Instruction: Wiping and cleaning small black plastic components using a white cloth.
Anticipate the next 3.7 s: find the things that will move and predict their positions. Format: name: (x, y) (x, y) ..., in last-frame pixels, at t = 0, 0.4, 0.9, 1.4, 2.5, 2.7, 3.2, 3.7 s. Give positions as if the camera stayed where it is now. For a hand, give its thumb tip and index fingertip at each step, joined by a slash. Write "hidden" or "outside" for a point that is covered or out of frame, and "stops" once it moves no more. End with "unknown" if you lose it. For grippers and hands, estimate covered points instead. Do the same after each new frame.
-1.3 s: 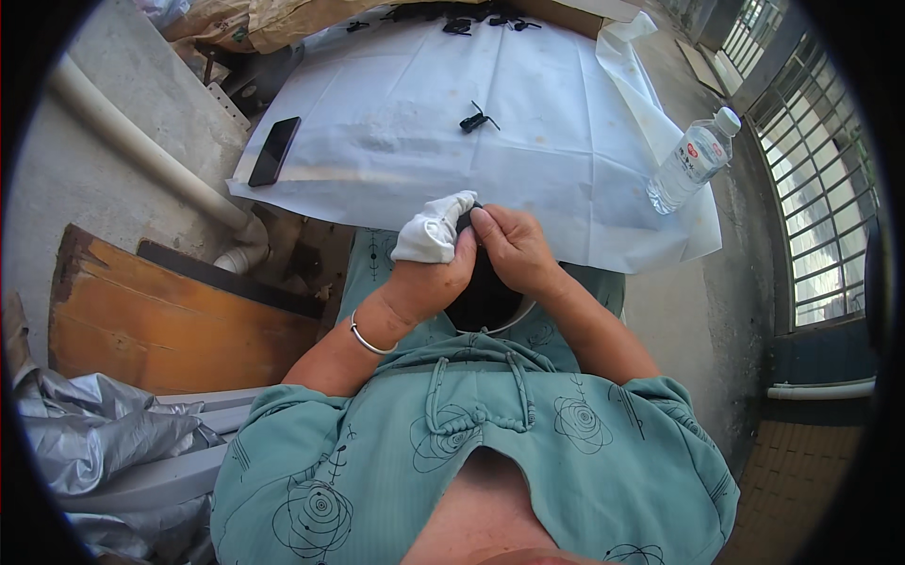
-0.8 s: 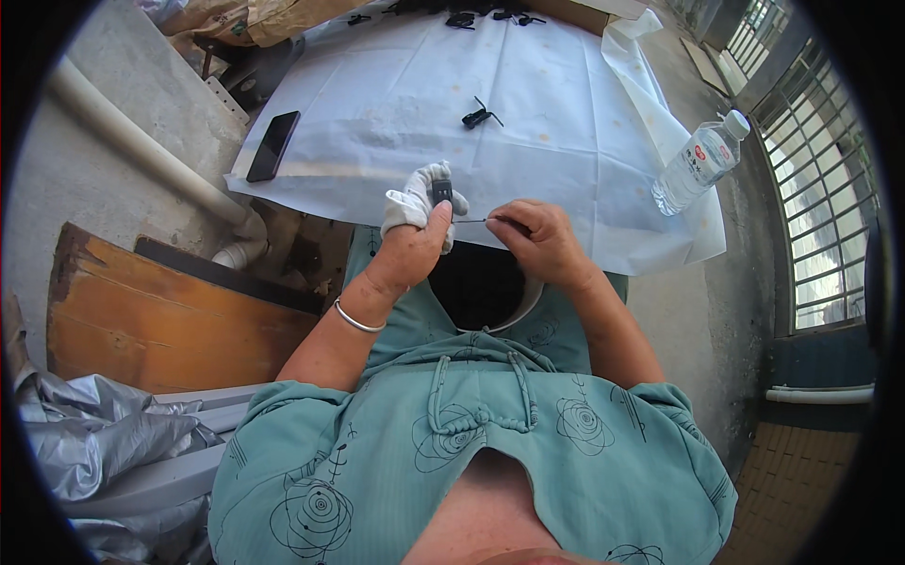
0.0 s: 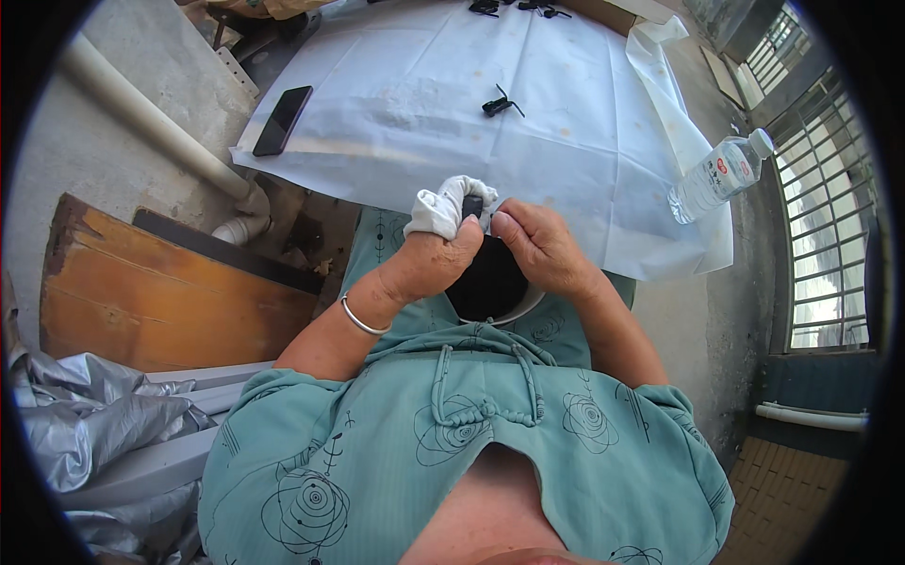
white cloth: (443, 208) (448, 217) (437, 199) (437, 194) (437, 197) (441, 201) (431, 175) (447, 187)
small black plastic component: (496, 106) (496, 106) (496, 112) (508, 214) (489, 188) (485, 193) (465, 169) (479, 188)
left hand: (475, 222)/(489, 197) (478, 221)/(482, 202) (471, 204)/(485, 188) (482, 229)/(497, 207) (488, 208)/(491, 176) (487, 210)/(488, 174) (472, 184)/(477, 154) (481, 206)/(495, 179)
right hand: (492, 217)/(500, 225) (481, 216)/(485, 231) (522, 119)/(532, 118) (499, 194)/(505, 212) (500, 192)/(504, 208) (492, 191)/(493, 210) (504, 207)/(502, 196) (493, 197)/(498, 208)

